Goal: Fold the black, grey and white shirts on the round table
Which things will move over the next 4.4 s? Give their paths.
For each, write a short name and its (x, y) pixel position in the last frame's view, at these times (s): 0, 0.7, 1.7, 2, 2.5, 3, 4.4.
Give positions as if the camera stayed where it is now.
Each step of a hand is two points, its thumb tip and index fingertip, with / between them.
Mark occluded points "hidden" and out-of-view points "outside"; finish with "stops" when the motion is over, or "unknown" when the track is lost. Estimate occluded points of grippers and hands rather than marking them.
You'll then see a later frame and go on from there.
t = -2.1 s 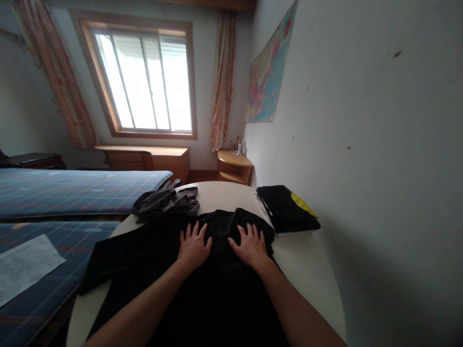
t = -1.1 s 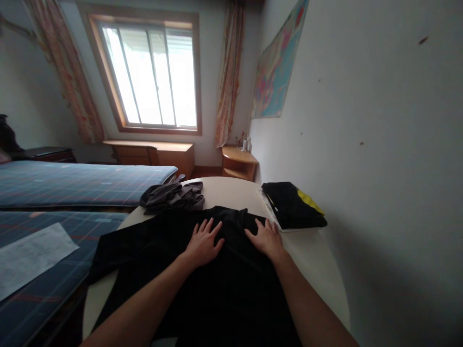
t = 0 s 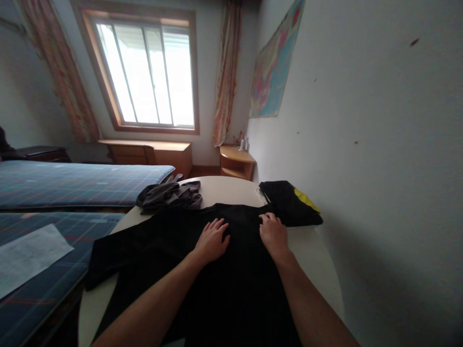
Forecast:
left hand: (228, 236)/(228, 224) (228, 237)/(229, 224) (225, 230)/(229, 226) (226, 231)/(229, 223) (231, 237)/(229, 223) (230, 236)/(229, 226) (234, 222)/(236, 212)
right hand: (264, 224)/(260, 217) (266, 219)/(261, 206) (258, 223)/(255, 219) (252, 221)/(251, 215) (240, 233)/(240, 225) (237, 231)/(237, 224) (249, 240)/(248, 230)

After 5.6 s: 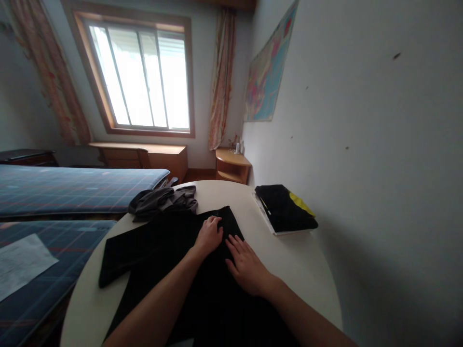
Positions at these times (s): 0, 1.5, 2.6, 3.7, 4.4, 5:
black Nike T-shirt: (211, 276) (211, 277) (212, 270) (220, 260) (221, 255) (222, 265)
left hand: (219, 226)/(221, 218) (165, 220)/(160, 206) (175, 193)/(167, 184) (212, 231)/(210, 221) (219, 239)/(219, 232) (226, 251)/(230, 236)
right hand: (227, 261)/(225, 241) (236, 232)/(234, 223) (230, 230)/(238, 217) (238, 247)/(241, 231) (266, 252)/(271, 254) (260, 316)/(247, 278)

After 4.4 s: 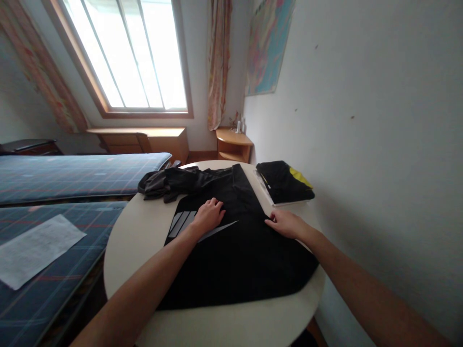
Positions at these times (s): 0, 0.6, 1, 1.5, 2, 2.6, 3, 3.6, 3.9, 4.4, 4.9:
black Nike T-shirt: (226, 224) (226, 230) (224, 231) (224, 231) (225, 231) (227, 240) (231, 251) (225, 252) stops
left hand: (223, 211)/(223, 206) (230, 220)/(233, 208) (237, 227)/(243, 217) (237, 228)/(244, 222) (239, 234)/(243, 219) (249, 254)/(250, 230) (258, 264)/(257, 240) (182, 196)/(178, 189) (181, 193)/(181, 185) (203, 209)/(215, 206) (204, 213)/(211, 212)
right hand: (266, 220)/(270, 222) (259, 264)/(248, 239) (254, 273)/(247, 256) (285, 305)/(268, 280) (245, 239)/(243, 221) (248, 229)/(244, 216) (250, 214)/(248, 210) (240, 205)/(244, 202) (241, 207)/(242, 202) (240, 210)/(241, 203) (226, 201)/(226, 196)

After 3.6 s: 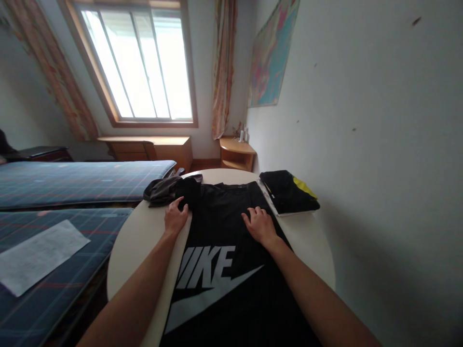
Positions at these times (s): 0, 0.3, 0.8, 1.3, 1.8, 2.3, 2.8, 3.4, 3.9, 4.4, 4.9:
left hand: (186, 204)/(183, 197) (186, 201)/(186, 192) (206, 217)/(219, 214) (208, 222)/(215, 221) (206, 223)/(215, 224) (199, 211)/(203, 208) stops
right hand: (244, 214)/(248, 210) (244, 216)/(246, 211) (243, 219)/(244, 212) (229, 209)/(230, 204) (202, 193)/(212, 183) (211, 187)/(211, 179) (219, 189)/(219, 182) (214, 188)/(218, 183) (215, 189)/(210, 182) (206, 197)/(207, 193) (202, 196)/(205, 194)

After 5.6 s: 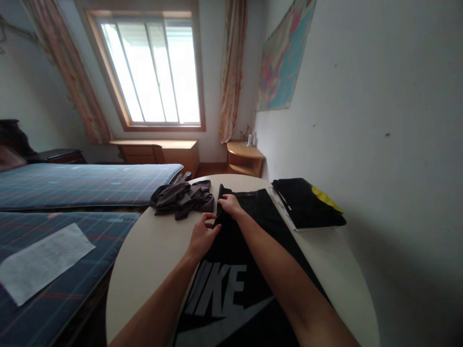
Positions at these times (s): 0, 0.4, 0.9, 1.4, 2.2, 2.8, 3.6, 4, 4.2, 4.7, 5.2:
black Nike T-shirt: (245, 276) (253, 272) (258, 273) (254, 254) (258, 254) (260, 255) (261, 254) (262, 254) (261, 255) (258, 260) (258, 268)
left hand: (221, 225)/(216, 219) (239, 240)/(239, 226) (250, 265)/(255, 246) (236, 250)/(235, 234) (234, 243)/(235, 241) (227, 250)/(232, 236) (229, 244)/(233, 235) (228, 239)/(232, 234) (230, 240)/(232, 232) (228, 241)/(231, 230) (236, 253)/(237, 234)
right hand: (218, 202)/(217, 200) (234, 198)/(235, 192) (240, 217)/(239, 210) (237, 211)/(239, 203) (255, 238)/(242, 235) (256, 242)/(245, 234) (252, 242)/(248, 235) (237, 300)/(223, 287) (228, 317)/(222, 317) outside/(219, 321) (249, 227)/(250, 228)

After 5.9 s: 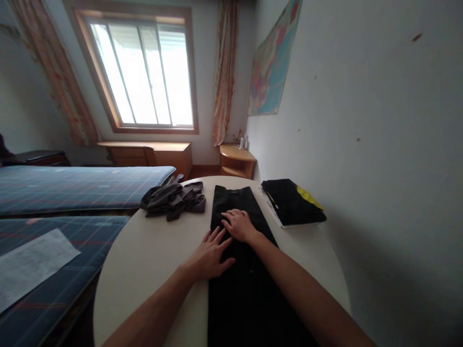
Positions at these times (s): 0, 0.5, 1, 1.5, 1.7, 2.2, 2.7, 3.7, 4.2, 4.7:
black Nike T-shirt: (246, 264) (246, 269) (247, 269) (242, 261) (243, 259) (238, 253) (237, 240) (235, 221) stops
left hand: (234, 261)/(234, 238) (235, 271)/(239, 246) (234, 280)/(240, 250) (229, 262)/(240, 246) (236, 270)/(243, 248) (231, 257)/(244, 247) (234, 268)/(241, 243) (226, 299)/(226, 284) (226, 270)/(230, 268) (213, 262)/(224, 257)
right hand: (224, 219)/(223, 212) (220, 217)/(222, 209) (219, 209)/(219, 202) (241, 222)/(245, 218) (243, 219)/(246, 221) (238, 221)/(236, 214) (238, 214)/(238, 213) (241, 258)/(237, 251) (241, 285)/(233, 263) (244, 272)/(239, 253)

